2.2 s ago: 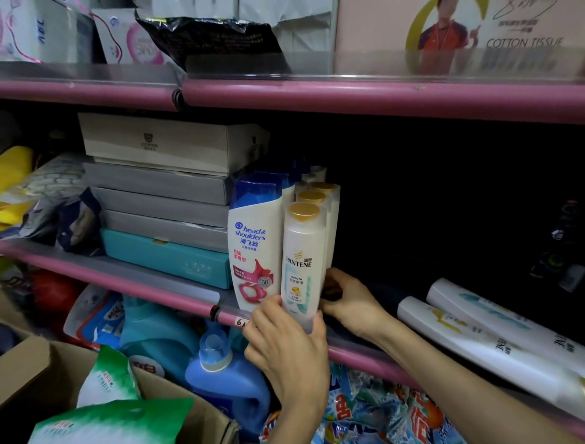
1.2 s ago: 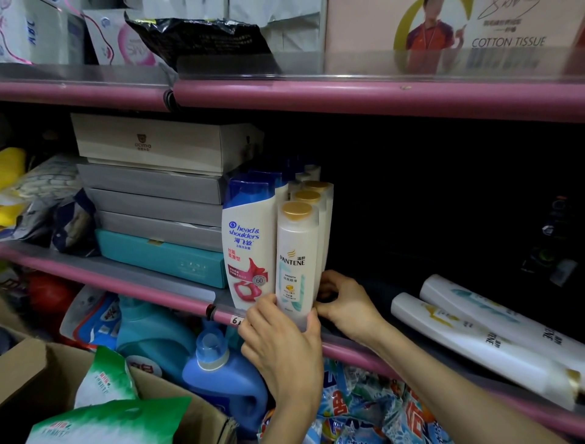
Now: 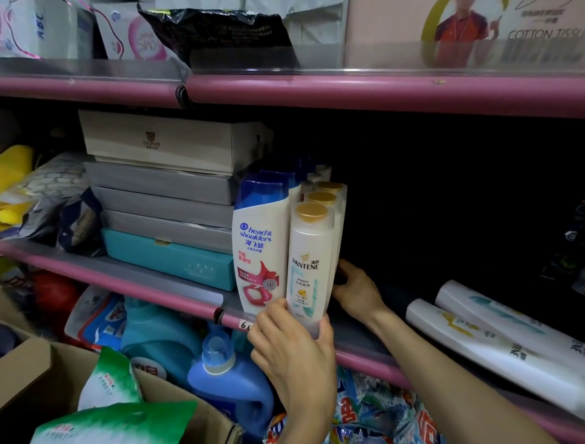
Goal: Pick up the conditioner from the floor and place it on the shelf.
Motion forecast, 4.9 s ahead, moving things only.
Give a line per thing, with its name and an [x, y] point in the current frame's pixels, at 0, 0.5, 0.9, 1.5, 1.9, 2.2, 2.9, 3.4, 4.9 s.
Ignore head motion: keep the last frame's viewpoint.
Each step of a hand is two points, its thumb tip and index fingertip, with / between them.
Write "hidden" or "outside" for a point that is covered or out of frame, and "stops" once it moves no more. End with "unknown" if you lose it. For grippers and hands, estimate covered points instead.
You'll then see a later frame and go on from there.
white Pantene bottle with yellow label: [498, 355] [498, 355] [498, 355] [484, 343] [482, 346] [464, 333] [397, 399] [413, 441] [359, 233]
left hand: [327, 323]/[288, 309] [325, 321]/[288, 308] [334, 321]/[282, 305] [518, 434]/[498, 335] [504, 404]/[505, 318] [537, 435]/[509, 383] [505, 440]/[488, 392] [475, 348]/[431, 301] [324, 319]/[286, 307]
right hand: [319, 281]/[321, 265] [320, 284]/[322, 268] [367, 303]/[370, 272] [535, 408]/[512, 334] [542, 361]/[521, 370] outside/[517, 403] outside/[472, 409] outside [347, 266]/[357, 252]

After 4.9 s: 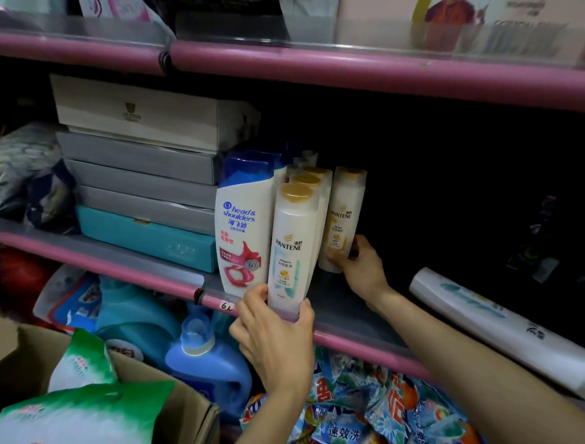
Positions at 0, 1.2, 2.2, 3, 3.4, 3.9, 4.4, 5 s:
white Pantene bottle with yellow label: [342, 220] [325, 205] [327, 212] stops
left hand: [304, 300]/[267, 289] [305, 300]/[271, 288] [302, 305]/[262, 286] outside outside outside outside outside
right hand: [329, 251]/[339, 239] [312, 252]/[314, 239] [330, 257]/[336, 245] outside outside outside outside outside

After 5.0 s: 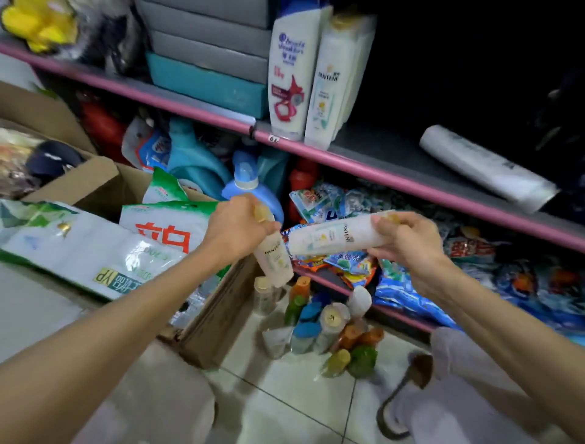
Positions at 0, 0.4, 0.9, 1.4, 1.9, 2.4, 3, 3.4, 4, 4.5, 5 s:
small white Pantene bottle with gold cap: [271, 249] [325, 213] [387, 201] [435, 236] [431, 216] [440, 222] [443, 223] [452, 131] [396, 55] [376, 58] [374, 56]
small white Pantene bottle with teal label: [340, 234] [437, 165] [444, 168] stops
left hand: [279, 221]/[262, 218] [321, 157]/[301, 149] [384, 139]/[370, 117] [426, 149]/[430, 123] [435, 215]/[428, 205] [427, 230]/[424, 214] [427, 232]/[429, 218] [437, 142]/[435, 135] [340, 129]/[304, 100] [343, 167]/[315, 133] [342, 166]/[315, 134]
right hand: [372, 219]/[374, 220] [481, 164]/[474, 170] [449, 179]/[443, 180] [380, 230]/[383, 210] [398, 229]/[461, 172] [398, 241]/[445, 183] [398, 240]/[447, 184] [401, 187]/[424, 153] [380, 83]/[404, 66] [351, 104]/[366, 89] [347, 108]/[357, 95]

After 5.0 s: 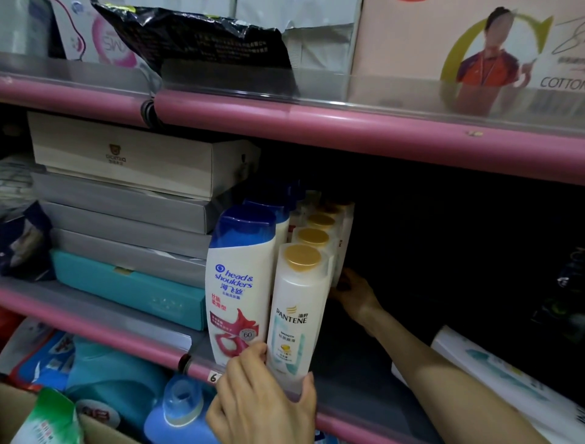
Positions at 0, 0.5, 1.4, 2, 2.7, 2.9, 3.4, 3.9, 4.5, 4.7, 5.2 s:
large white Pantene bottle with teal label: [512, 380] [512, 380] [512, 380] [512, 380] [555, 396] outside outside outside [451, 418] [428, 315] [377, 278]
small white Pantene bottle with gold cap: [345, 240] [342, 238] [342, 237] [349, 259] [349, 259] [349, 259] [349, 259] hidden hidden hidden hidden
left hand: [327, 419]/[280, 366] [326, 421]/[278, 366] [318, 384]/[267, 345] outside outside/[538, 438] outside/[487, 389] outside/[397, 441] outside [371, 434]/[368, 443] [326, 391]/[294, 374] [319, 382]/[262, 354]
right hand: [319, 287]/[329, 266] [320, 287]/[327, 261] [325, 292]/[331, 271] [550, 413]/[552, 382] outside outside outside outside/[538, 379] [415, 405]/[423, 392] [387, 321]/[411, 295] [347, 294]/[381, 268]

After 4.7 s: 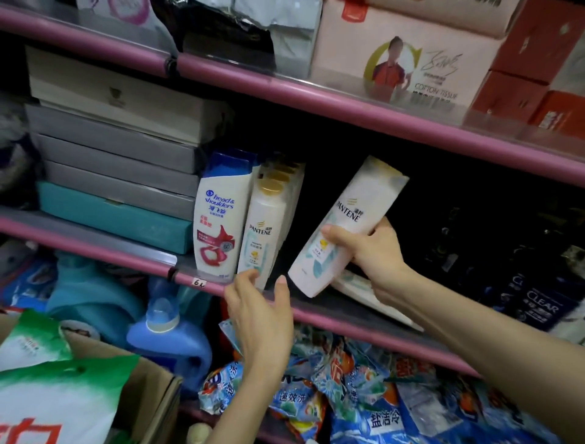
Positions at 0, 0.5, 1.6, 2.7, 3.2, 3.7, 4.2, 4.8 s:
large white Pantene bottle with teal label: [347, 227] [321, 216] [311, 192] [302, 181] stops
small white Pantene bottle with teal label: [375, 298] [375, 298] [375, 298] [375, 298] [377, 300] [369, 289] [345, 341] [338, 324]
left hand: [282, 275]/[260, 270] [277, 283]/[236, 264] [280, 286]/[244, 265] [277, 300]/[247, 277] [256, 282]/[238, 265] [296, 310]/[280, 282] [312, 299]/[318, 311] [278, 304]/[285, 312]
right hand: [323, 231]/[340, 217] [300, 229]/[326, 213] [293, 229]/[305, 211] [291, 220]/[303, 203] [327, 263]/[334, 260] [368, 310]/[381, 277] [362, 382]/[365, 317] [415, 283]/[374, 295]

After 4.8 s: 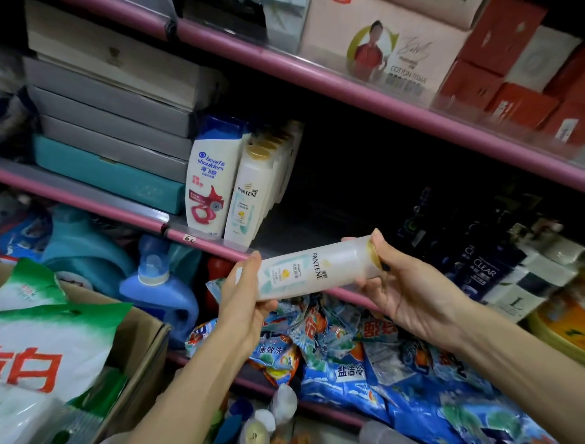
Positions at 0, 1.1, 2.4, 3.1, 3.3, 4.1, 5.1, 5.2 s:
small white Pantene bottle with teal label: [309, 270] [296, 205] [292, 209] [287, 206] stops
small white Pantene bottle with teal label: [168, 404] [168, 404] [168, 404] [168, 404] [168, 404] [163, 417] [243, 334] [241, 331]
small white Pantene bottle with yellow label: [185, 383] [185, 383] [185, 383] [185, 383] [185, 383] [179, 389] [381, 242] [384, 237]
left hand: [260, 256]/[266, 263] [292, 245]/[261, 224] [280, 258]/[260, 243] [203, 418]/[200, 407] [173, 443]/[167, 401] [169, 428]/[167, 406] [255, 284]/[244, 270] [259, 280]/[248, 268]
right hand: [372, 233]/[339, 245] [295, 176]/[296, 165] [286, 233]/[291, 218] [266, 384]/[256, 378] [255, 411]/[249, 400] [194, 397]/[182, 369] [403, 204]/[413, 190] [402, 203]/[412, 189]

